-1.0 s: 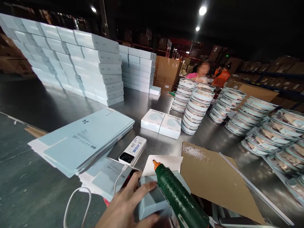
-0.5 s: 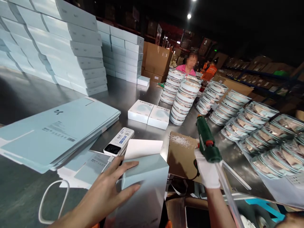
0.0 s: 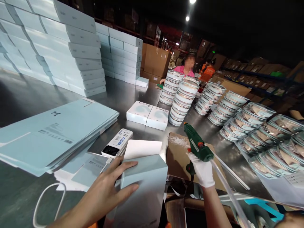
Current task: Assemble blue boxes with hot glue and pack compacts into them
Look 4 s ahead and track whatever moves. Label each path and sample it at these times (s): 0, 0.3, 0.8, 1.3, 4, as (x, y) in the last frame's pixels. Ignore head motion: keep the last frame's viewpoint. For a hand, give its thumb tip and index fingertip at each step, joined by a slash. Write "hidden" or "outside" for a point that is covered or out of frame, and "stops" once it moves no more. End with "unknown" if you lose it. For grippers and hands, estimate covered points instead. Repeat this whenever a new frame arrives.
green hot glue gun: (198, 146) (197, 161) (184, 180) (193, 132) (192, 140)
light blue carton box: (143, 187) (142, 187) (144, 183) (136, 175) (133, 166)
translucent glue stick: (229, 193) (251, 196) (231, 189) (218, 184) (224, 162)
left hand: (134, 183)/(136, 165) (133, 183)/(135, 166) (132, 189)/(134, 167) (146, 141)/(142, 133) (139, 136)/(136, 130)
right hand: (187, 149)/(189, 149) (189, 167)/(184, 164) (178, 182)/(173, 183) (186, 133)/(188, 137) (184, 139)/(185, 143)

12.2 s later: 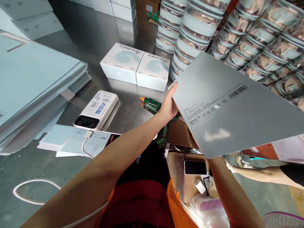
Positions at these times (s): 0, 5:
green hot glue gun: (158, 113) (209, 80)
light blue carton box: (228, 108) (106, 119)
left hand: (176, 80)/(186, 82) (66, 93)/(51, 54)

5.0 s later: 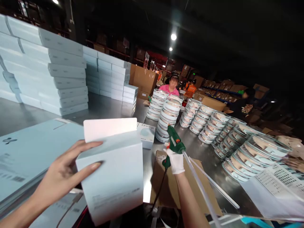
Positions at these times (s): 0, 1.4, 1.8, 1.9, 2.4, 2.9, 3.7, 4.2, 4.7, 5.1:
green hot glue gun: (174, 142) hidden (196, 148) (196, 157) (194, 168) (185, 201) (187, 181) (188, 171) (189, 180) (190, 189)
light blue carton box: (114, 174) (133, 194) (116, 223) outside outside outside outside outside outside outside
translucent glue stick: (201, 189) hidden (226, 218) (214, 225) (225, 219) outside outside outside outside outside
left hand: (101, 161)/(103, 145) (122, 199)/(124, 178) (111, 197)/(113, 178) (112, 204)/(116, 183) (115, 211)/(118, 189) (111, 219)/(115, 194) (107, 226)/(112, 196) (109, 226)/(113, 196) (112, 222)/(116, 194) (114, 213)/(116, 189)

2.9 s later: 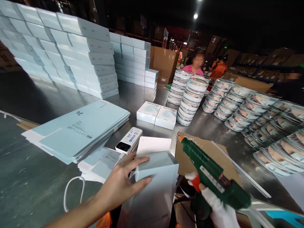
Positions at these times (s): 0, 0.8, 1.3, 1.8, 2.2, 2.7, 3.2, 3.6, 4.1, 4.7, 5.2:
green hot glue gun: (210, 177) (213, 161) (214, 153) (215, 161) (217, 168) (191, 183) (214, 156) (208, 134) (206, 133) (180, 147) (190, 156)
light blue carton box: (151, 185) (153, 183) (151, 187) (152, 186) (151, 182) (154, 175) (156, 164) (164, 150) stops
translucent glue stick: (262, 220) (239, 212) (228, 208) (249, 210) (271, 213) (276, 213) (281, 213) (225, 193) (275, 198) (235, 183) (231, 196)
left hand: (148, 174)/(149, 158) (146, 177)/(146, 159) (147, 178)/(147, 159) (149, 175)/(149, 158) (149, 171)/(148, 156) (152, 178)/(152, 160) (150, 132)/(147, 129) (167, 131)/(166, 131) (209, 143)/(198, 143) (187, 169)/(182, 164) (194, 178)/(188, 177)

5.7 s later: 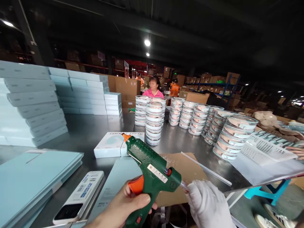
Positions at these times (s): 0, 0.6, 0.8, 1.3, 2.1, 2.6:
green hot glue gun: (151, 171) (155, 174) (152, 173) (148, 167) (149, 155) (171, 163)
translucent glue stick: (186, 188) (188, 197) (189, 196) (183, 188) (195, 176) (202, 174)
left hand: (150, 196)/(155, 196) (153, 200)/(155, 208) (151, 200)/(157, 210) (146, 195)/(150, 198) (149, 175)/(160, 163) (132, 167)/(127, 167)
right hand: (191, 187)/(185, 187) (186, 184)/(185, 205) (190, 194)/(181, 207) (182, 191)/(185, 204) unknown

